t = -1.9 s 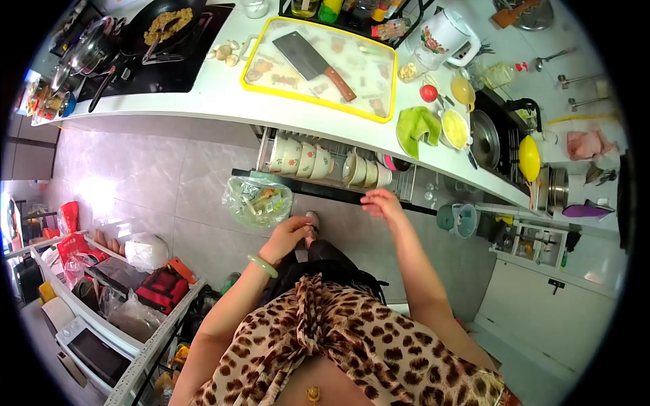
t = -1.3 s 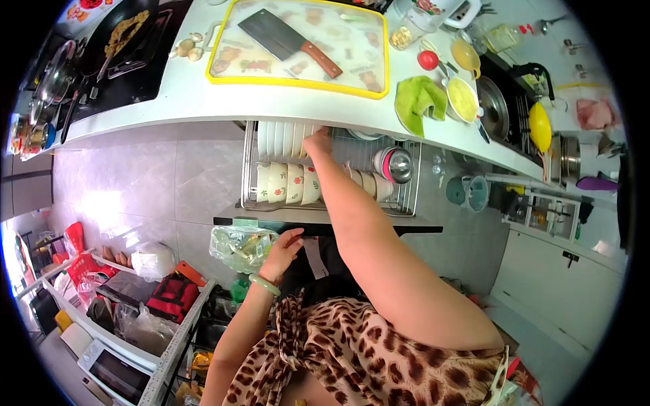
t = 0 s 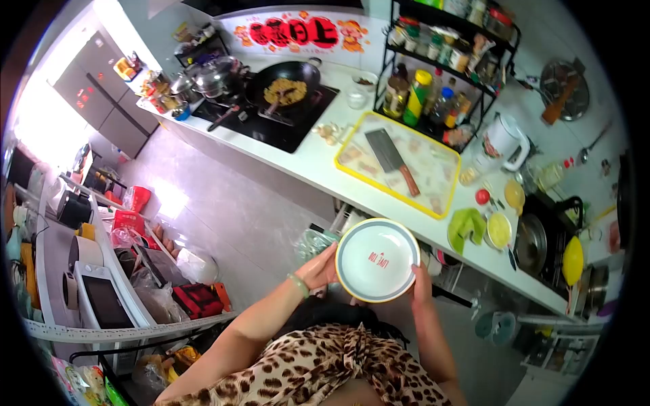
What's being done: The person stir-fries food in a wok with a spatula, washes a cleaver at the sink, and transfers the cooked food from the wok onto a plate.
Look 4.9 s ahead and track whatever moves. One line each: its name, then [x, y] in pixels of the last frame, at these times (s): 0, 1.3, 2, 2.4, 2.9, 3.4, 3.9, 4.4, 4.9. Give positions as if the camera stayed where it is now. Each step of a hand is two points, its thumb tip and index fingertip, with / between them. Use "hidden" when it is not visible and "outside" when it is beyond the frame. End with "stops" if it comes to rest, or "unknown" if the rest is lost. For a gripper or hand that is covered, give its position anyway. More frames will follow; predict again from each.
white plate with blue and yellow rim: [378, 261] [164, 157] [180, 104] [183, 90] [199, 66] [231, 61] [229, 63] [208, 75] [185, 95]
metal spatula: [274, 105] [290, 56] [288, 86] [269, 84] [267, 72] [234, 60] [239, 28] [298, 68] [289, 83]
golden stir-fried food: [285, 91] [285, 91] [282, 83] [276, 77] [270, 66] [242, 65] [248, 78] [219, 92] [191, 115]
left hand: [331, 231]/[345, 234] [143, 164]/[151, 161] [156, 108]/[164, 106] [161, 91]/[169, 90] [183, 62]/[192, 63] [216, 59]/[224, 65] [213, 63]/[224, 68] [187, 74]/[198, 74] [163, 95]/[172, 96]
right hand: [406, 251]/[400, 239] [295, 33]/[296, 36] [293, 79]/[293, 79] [271, 78]/[268, 85] [266, 75]/[264, 80] [234, 54]/[236, 60] [230, 17]/[238, 19] [304, 56]/[308, 60] [296, 77]/[298, 81]

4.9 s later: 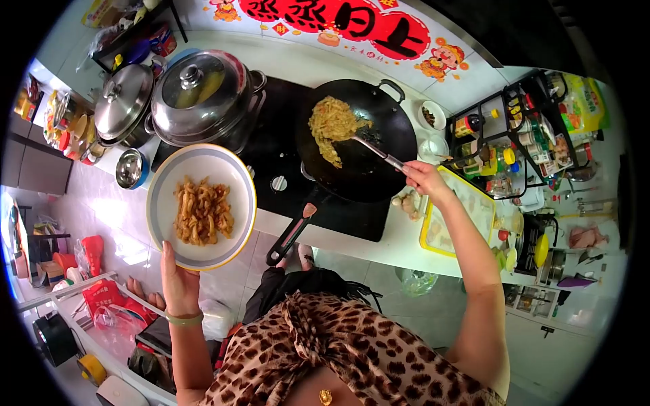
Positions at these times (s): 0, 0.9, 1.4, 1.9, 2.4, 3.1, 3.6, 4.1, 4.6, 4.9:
white plate with blue and yellow rim: [201, 207] [342, 157] [343, 159] [247, 165] [203, 191] [312, 161] [330, 155] [290, 152] [221, 192] [228, 195]
metal spatula: [374, 150] [426, 171] [476, 167] [416, 175] [364, 154] [436, 164] [403, 178] [438, 151] [393, 125] [392, 132]
golden stir-fried food: [203, 211] [351, 165] [334, 165] [244, 165] [202, 190] [310, 165] [329, 160] [291, 152] [221, 191] [228, 195]
left hand: [154, 227]/[165, 211] [296, 144]/[307, 146] [291, 152]/[308, 152] [194, 173]/[210, 155] [154, 211]/[166, 194] [261, 153]/[275, 148] [281, 146]/[295, 142] [238, 148]/[254, 138] [172, 204]/[184, 190] [183, 205]/[196, 194]
right hand: [396, 153]/[393, 156] [486, 186]/[479, 187] [547, 163]/[551, 172] [444, 173]/[443, 178] [380, 163]/[373, 168] [461, 209]/[459, 196] [438, 232]/[446, 214] [471, 186]/[463, 179] [420, 113]/[422, 118] [432, 121]/[428, 112]

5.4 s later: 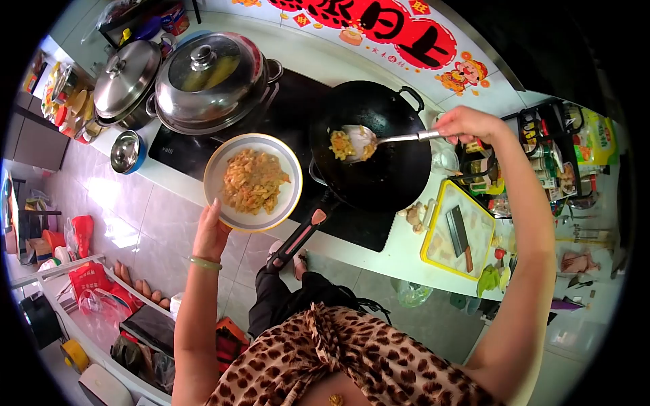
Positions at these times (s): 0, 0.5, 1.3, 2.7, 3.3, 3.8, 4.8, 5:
white plate with blue and yellow rim: [253, 182] [261, 181] [251, 200] [260, 204] [263, 189] [264, 181] [250, 181] [231, 184]
metal spatula: [394, 139] [381, 149] [350, 203] [339, 208] [351, 186] [362, 186] [411, 176] [390, 198]
golden stir-fried food: [253, 182] [262, 181] [252, 199] [260, 201] [263, 186] [264, 179] [249, 180] [230, 183]
left hand: [206, 183]/[219, 175] [222, 173]/[233, 166] [197, 188]/[216, 176] [200, 181]/[226, 166] [207, 178]/[230, 166] [212, 166]/[234, 156] [201, 167]/[220, 158] [179, 178]/[201, 160]
right hand: [436, 118]/[432, 121] [451, 138]/[435, 123] [387, 262]/[395, 244] [361, 238]/[366, 222] [368, 236]/[373, 220] [376, 241]/[384, 223] [408, 219]/[393, 214] [392, 212]/[382, 216]

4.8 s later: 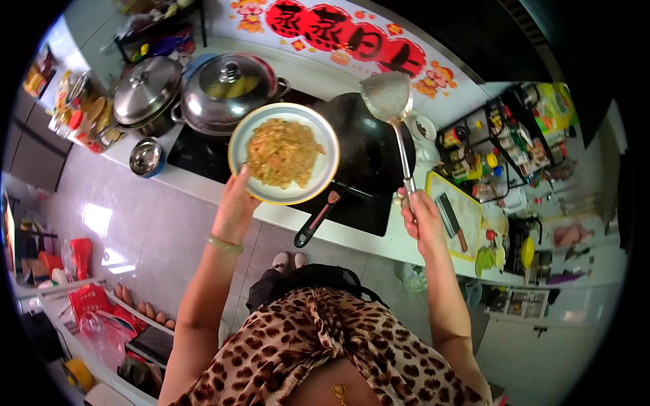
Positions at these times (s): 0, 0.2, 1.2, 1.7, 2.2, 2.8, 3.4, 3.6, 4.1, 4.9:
white plate with blue and yellow rim: [283, 153] [268, 156] [424, 249] [426, 235] [429, 231] stops
metal spatula: [401, 147] [386, 176] [365, 187] stops
golden stir-fried food: [282, 153] [267, 156] [424, 248] [424, 236] [428, 231] stops
left hand: [237, 149]/[250, 145] [218, 157]/[233, 147] [409, 235]/[408, 229] [412, 224]/[405, 223] [366, 260]/[363, 253] [253, 259]/[251, 253] [254, 252]/[252, 243] [286, 260]/[286, 250] [419, 291]/[419, 286] [408, 246]/[410, 244]
right hand: [405, 179]/[393, 180] [390, 186]/[382, 191] [410, 322]/[405, 318] [414, 322]/[411, 319] [405, 316]/[401, 315] [368, 293]/[366, 296] [360, 313]/[358, 312] [363, 322]/[360, 320] [386, 351]/[383, 348] [389, 366]/[386, 365]

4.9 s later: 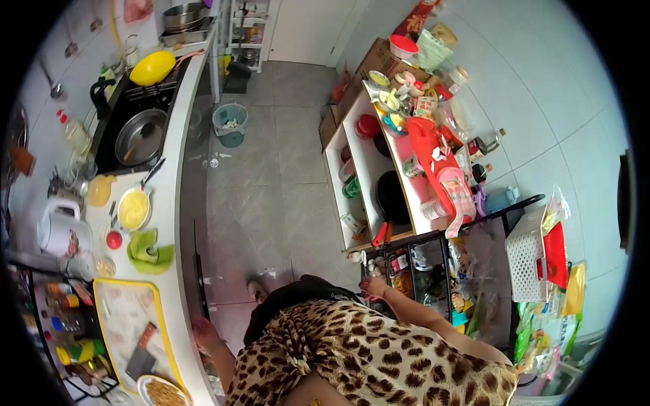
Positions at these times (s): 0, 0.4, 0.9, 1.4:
dish rack drawer with black front: [199, 284] [206, 289] [208, 269] [222, 276]
left hand: [184, 310]/[181, 304] [188, 314]/[180, 311] [220, 305]/[215, 304] [258, 301]/[253, 300]
right hand: [350, 272]/[349, 272] [338, 228]/[336, 228] [290, 160]/[287, 161] [206, 272]/[205, 272]

